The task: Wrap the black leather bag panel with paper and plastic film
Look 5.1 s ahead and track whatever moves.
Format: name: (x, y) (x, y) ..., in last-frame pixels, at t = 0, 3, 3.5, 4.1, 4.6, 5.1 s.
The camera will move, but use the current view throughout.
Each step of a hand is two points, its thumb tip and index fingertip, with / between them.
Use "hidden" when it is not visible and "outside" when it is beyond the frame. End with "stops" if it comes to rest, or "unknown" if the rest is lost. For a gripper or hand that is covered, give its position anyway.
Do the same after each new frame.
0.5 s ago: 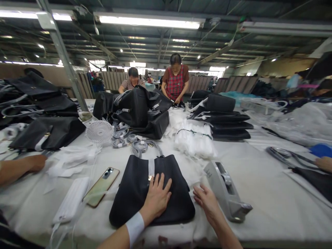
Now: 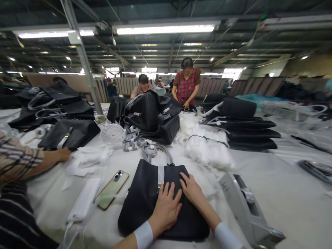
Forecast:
black leather bag: (162, 201) (176, 168) (165, 184) (161, 199) (162, 199) (164, 197)
white paper strip: hidden hidden (203, 149) (189, 211) (232, 198) (220, 202)
right hand: (183, 178)/(182, 172) (189, 142)/(188, 140) (208, 154)/(205, 150) (202, 207)/(196, 185) (231, 201)/(228, 199) (221, 204)/(220, 206)

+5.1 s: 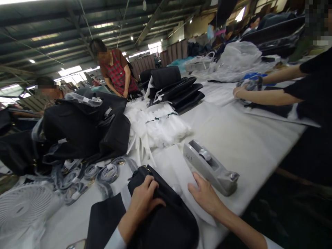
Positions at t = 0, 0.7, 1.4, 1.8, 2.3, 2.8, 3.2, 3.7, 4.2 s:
black leather bag: (143, 220) (138, 220) (138, 219) (139, 220) (136, 229) (138, 231) (135, 234) (137, 226) (138, 219)
white paper strip: (188, 181) (162, 183) (159, 179) (170, 190) (176, 196) (171, 195) (172, 195) (160, 181) (162, 176)
left hand: (162, 198)/(157, 188) (157, 196)/(154, 192) (157, 197)/(154, 192) (163, 198)/(154, 182) (162, 193)/(158, 175) (166, 192)/(164, 185) (165, 181)/(164, 187) (163, 178)/(165, 181) (172, 212)/(168, 195)
right hand: (189, 182)/(189, 184) (166, 186)/(169, 185) (157, 180)/(160, 182) (152, 178)/(156, 180) (159, 184)/(159, 187) (171, 193)/(175, 204) (175, 208)/(180, 205) (159, 196)/(157, 177) (165, 181)/(161, 170)

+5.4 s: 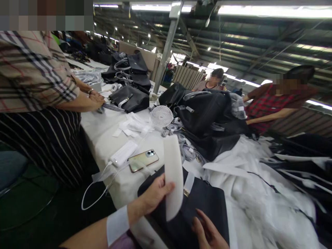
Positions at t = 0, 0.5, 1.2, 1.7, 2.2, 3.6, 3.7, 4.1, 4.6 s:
black leather bag: (189, 211) (183, 189) (189, 185) (188, 186) (189, 186) (192, 193) (192, 193) (183, 216) (180, 211)
white paper strip: (173, 176) (153, 145) (168, 161) (165, 162) (157, 172) (164, 173) stops
left hand: (176, 185)/(177, 177) (155, 152)/(153, 154) (163, 173)/(155, 176) (158, 173)/(156, 179) (173, 158)/(168, 162) unknown
right hand: (194, 218)/(195, 209) (159, 172)/(158, 173) (167, 175)/(165, 178) (166, 168)/(163, 163) (165, 167)/(163, 164) unknown

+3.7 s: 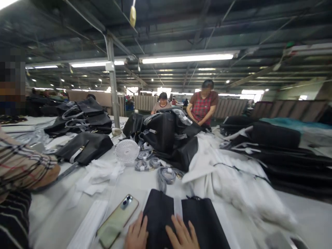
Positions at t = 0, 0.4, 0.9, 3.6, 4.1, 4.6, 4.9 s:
black leather bag: (179, 223) outside outside outside stops
left hand: (142, 232)/(149, 217) (166, 242)/(171, 222) outside/(192, 244) unknown
right hand: outside/(167, 232) outside/(172, 248) outside outside (204, 223)/(218, 228) (217, 221)/(214, 229) outside

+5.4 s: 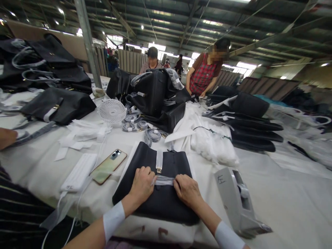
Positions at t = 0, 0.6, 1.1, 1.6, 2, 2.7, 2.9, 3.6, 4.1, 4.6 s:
clear plastic film strip: (165, 181) (164, 179) (165, 181) (166, 182) (169, 181) (154, 175) (163, 176) (164, 177) stops
left hand: (157, 175)/(154, 178) (152, 175)/(150, 177) (137, 170)/(135, 169) (120, 174)/(120, 173) (120, 158)/(121, 165) (149, 167)/(152, 155) (150, 177)/(161, 163) (158, 178)/(161, 163) (165, 181)/(163, 167) (162, 179)/(167, 168)
right hand: (175, 179)/(177, 184) (158, 175)/(158, 178) (151, 179)/(146, 176) (150, 179)/(146, 174) (150, 179)/(146, 174) (152, 180)/(147, 177) (154, 182)/(153, 184) (159, 181)/(153, 175) (168, 171)/(164, 167) (186, 164)/(183, 159)

